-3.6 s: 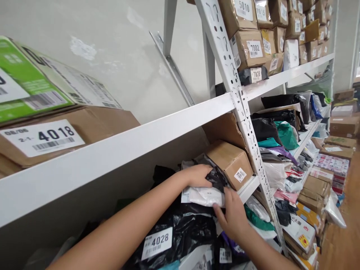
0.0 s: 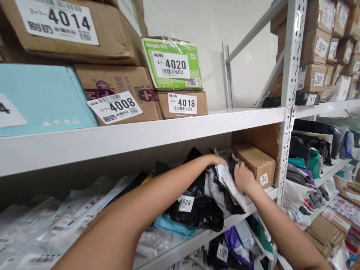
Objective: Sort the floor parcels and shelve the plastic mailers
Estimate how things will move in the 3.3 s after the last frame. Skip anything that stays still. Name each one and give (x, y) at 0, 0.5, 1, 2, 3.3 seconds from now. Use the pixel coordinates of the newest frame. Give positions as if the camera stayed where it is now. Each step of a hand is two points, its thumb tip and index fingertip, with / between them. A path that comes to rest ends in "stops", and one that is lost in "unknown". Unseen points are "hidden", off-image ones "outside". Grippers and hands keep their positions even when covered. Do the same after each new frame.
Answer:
bunch of white and black mailers: (227, 185) (223, 181) (224, 179) (232, 178) (232, 178)
black plastic mailer labeled 4028: (194, 201) (191, 195) (199, 192) (207, 181) hidden
small black mailer with white label: hidden hidden (176, 196) (190, 201) (186, 202)
left hand: (224, 170)/(222, 170) (200, 163)/(193, 161) (196, 164)/(192, 158) (185, 185)/(192, 182) (188, 186)/(200, 189)
right hand: (238, 172)/(237, 167) (220, 206)/(233, 180) (226, 201)/(232, 185) (218, 198)/(211, 181) unknown

